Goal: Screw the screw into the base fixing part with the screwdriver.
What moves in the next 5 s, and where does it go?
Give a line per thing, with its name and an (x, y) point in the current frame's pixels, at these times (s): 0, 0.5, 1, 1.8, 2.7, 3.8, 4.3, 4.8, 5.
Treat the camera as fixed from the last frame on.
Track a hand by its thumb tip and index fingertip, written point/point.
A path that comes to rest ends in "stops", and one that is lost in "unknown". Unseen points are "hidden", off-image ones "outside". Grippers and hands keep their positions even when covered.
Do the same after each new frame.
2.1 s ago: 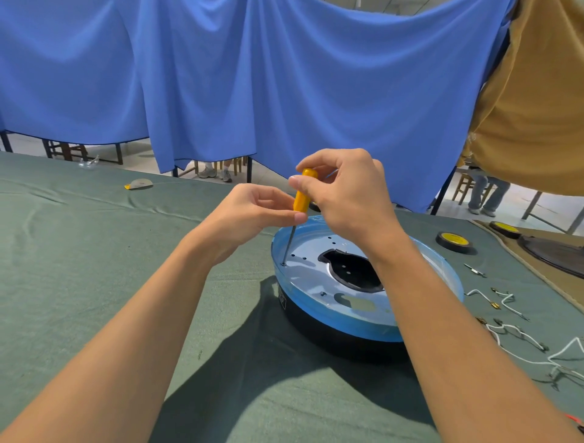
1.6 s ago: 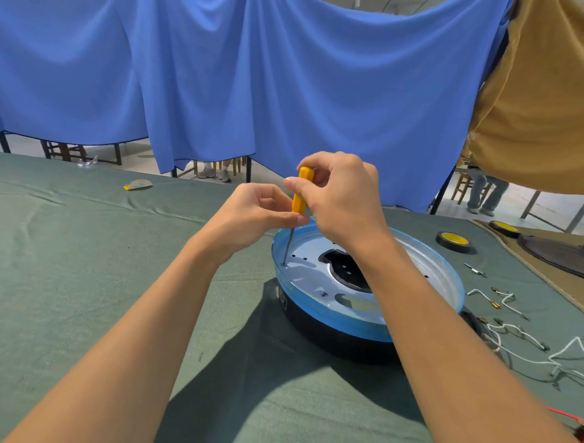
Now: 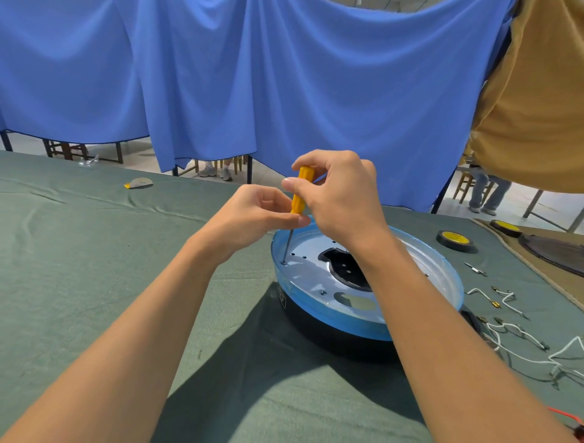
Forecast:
right hand: (281, 173)/(287, 167) (283, 173)/(293, 176) (294, 175)/(285, 159) (293, 170)/(285, 160) (286, 170)/(294, 170) (277, 172)/(289, 175) (291, 172)/(299, 179) (281, 176)/(278, 166) (284, 174)/(293, 179)

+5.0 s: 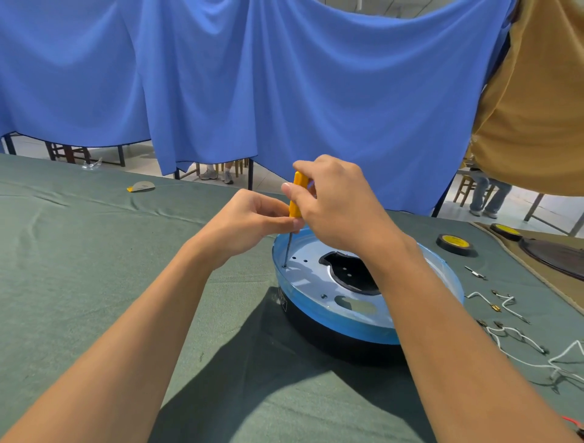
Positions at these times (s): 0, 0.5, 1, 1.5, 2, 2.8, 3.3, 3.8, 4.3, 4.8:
left hand: (302, 221)/(306, 224) (300, 221)/(305, 223) (306, 222)/(304, 218) (308, 228)/(303, 223) (281, 223)/(296, 239) (282, 226)/(286, 242) (281, 226)/(285, 239) (279, 227)/(285, 244) (278, 227)/(285, 245) (286, 220)/(288, 245)
right hand: (286, 178)/(294, 183) (295, 173)/(289, 162) (286, 176)/(290, 170) (289, 180)/(296, 184) (292, 207)/(306, 212) (281, 209)/(303, 212) (293, 216)/(297, 209) (281, 215)/(295, 218) (290, 224)/(291, 221) (273, 222)/(285, 214)

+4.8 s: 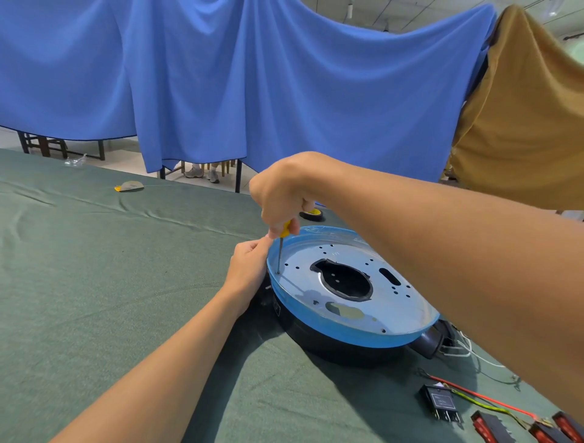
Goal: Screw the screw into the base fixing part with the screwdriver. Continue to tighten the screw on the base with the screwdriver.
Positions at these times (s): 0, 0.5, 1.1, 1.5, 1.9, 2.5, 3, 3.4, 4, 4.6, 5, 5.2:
yellow-handled screwdriver: (284, 231) (281, 231) (295, 233) (292, 230) (292, 241) (330, 264) (330, 252) (346, 244) (443, 212) (497, 216) (424, 233) (421, 249)
round blue and black appliance base: (352, 293) (352, 293) (352, 293) (352, 293) (352, 293) (355, 294) (354, 287) (348, 281) (370, 221) (357, 243) (348, 274) (345, 276)
left hand: (279, 228)/(281, 252) (272, 234)/(274, 254) (274, 231)/(276, 260) (271, 233)/(275, 264) (271, 233)/(273, 260) (290, 257)/(276, 271) (277, 261)/(276, 266) (276, 260)/(272, 252) (298, 179)/(288, 168) (306, 255)/(344, 242) (358, 333)/(350, 271) (359, 339)/(352, 273)
right hand: (269, 230)/(281, 224) (287, 233)/(281, 232) (281, 230)/(299, 231) (299, 235)/(304, 229) (290, 238)/(309, 231) (337, 264)/(338, 284) (332, 246)/(332, 275) (350, 236)/(345, 262) (447, 208)/(433, 231) (495, 209)/(480, 226) (428, 230)/(420, 256) (395, 245)/(413, 272)

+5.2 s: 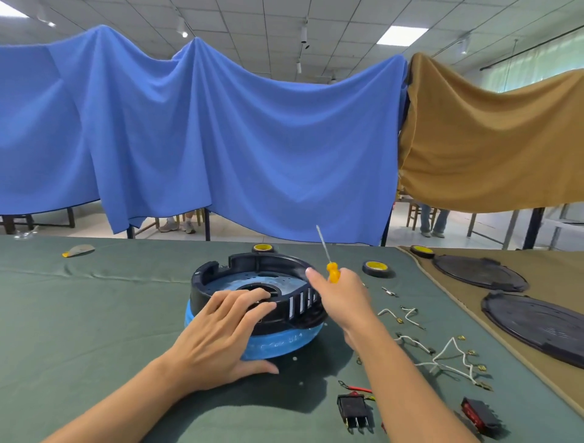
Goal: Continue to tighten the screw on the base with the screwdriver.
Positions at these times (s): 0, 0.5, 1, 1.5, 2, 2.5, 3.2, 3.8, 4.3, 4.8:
yellow-handled screwdriver: (332, 267) (321, 276) (390, 274) (371, 286) (363, 268) (358, 271) (320, 258) (313, 269) (316, 277) (343, 277)
round blue and black appliance base: (256, 302) (249, 308) (246, 307) (248, 295) stops
small metal nut: hidden hidden (355, 284) (355, 284) (355, 284) (334, 282) (295, 278) (293, 283) hidden hidden
left hand: (281, 363)/(270, 299) (270, 301)/(255, 298) (297, 296)/(300, 299) (287, 301)/(277, 297) (287, 290)/(278, 299) (289, 290)/(280, 301) (287, 300)/(278, 297) (288, 298)/(279, 300) (287, 300)/(279, 299) (292, 297)/(285, 286)
right hand: (310, 267)/(328, 289) (302, 284)/(312, 300) (385, 277)/(386, 291) (373, 293)/(375, 301) (364, 281)/(359, 282) (360, 280)/(363, 275) (298, 277)/(295, 275) (295, 279)/(292, 281) (313, 280)/(290, 286) (322, 287)/(325, 291)

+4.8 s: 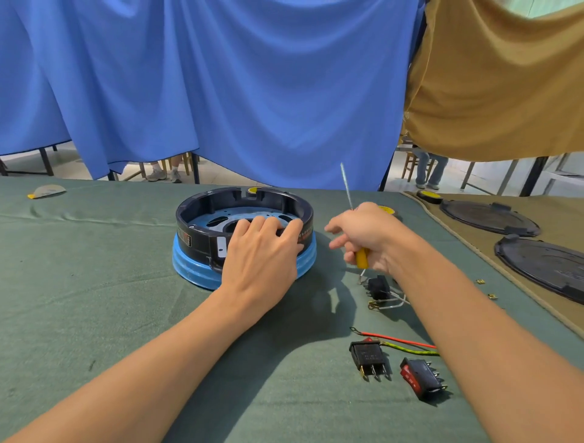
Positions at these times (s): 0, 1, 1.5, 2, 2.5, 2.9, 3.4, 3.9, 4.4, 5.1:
yellow-handled screwdriver: (354, 217) (401, 217) (435, 201) (417, 216) (375, 207) (371, 206) (316, 169) (251, 187) (241, 196) (252, 195)
round blue and black appliance base: (245, 237) (248, 194) (262, 185) (279, 223) (282, 236) (282, 237) (298, 250) (293, 253) stops
small metal screw: (368, 226) (368, 226) (368, 226) (368, 226) (344, 217) (322, 207) (286, 192) (237, 215) (232, 219) (236, 220)
left hand: (296, 239)/(287, 228) (290, 213)/(260, 150) (221, 126)/(213, 146) (230, 179)/(229, 208) (227, 203)/(233, 229) (226, 203)/(235, 229) (235, 209)/(246, 244) (227, 201)/(251, 241) stops
right hand: (330, 229)/(333, 233) (373, 199)/(367, 202) (400, 191)/(394, 193) (384, 205)/(383, 207) (370, 220)/(374, 221) (373, 216)/(378, 218) (295, 186)/(292, 188) (243, 204)/(235, 207) (231, 213)/(228, 212) (241, 213)/(243, 214)

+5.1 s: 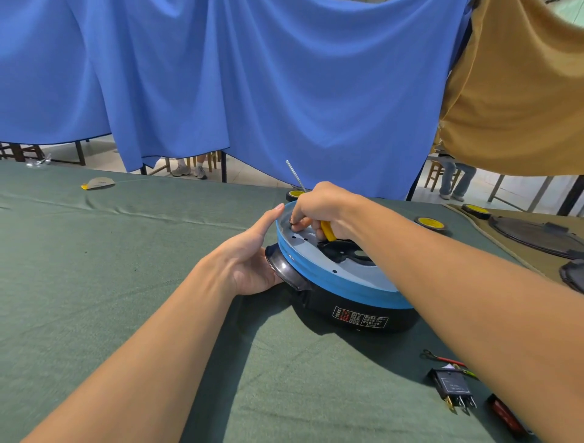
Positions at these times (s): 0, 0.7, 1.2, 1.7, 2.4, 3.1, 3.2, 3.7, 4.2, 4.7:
yellow-handled screwdriver: (310, 201) (316, 201) (314, 201) (306, 204) (301, 233) (301, 240) (298, 243) (301, 230) (298, 235) (286, 238)
round blue and black appliance base: (351, 266) (352, 266) (351, 265) (352, 270) (365, 289) stops
small metal screw: (292, 226) (292, 226) (290, 228) (287, 231) (282, 264) (283, 276) stops
left hand: (292, 209)/(302, 252) (292, 208)/(304, 250) (293, 209)/(305, 251) (295, 208)/(295, 261) (285, 237)/(271, 292) (265, 230)/(262, 297) (264, 232)/(267, 294) (263, 232)/(268, 293) (263, 235)/(266, 296) (262, 235)/(268, 299)
right hand: (298, 219)/(300, 220) (298, 221)/(299, 219) (296, 221)/(298, 221) (296, 223)/(294, 227) (287, 259)/(283, 263) (280, 267)/(279, 270) (276, 271)/(277, 273) (286, 266)/(286, 266) (285, 274)/(284, 274) (281, 271)/(277, 270)

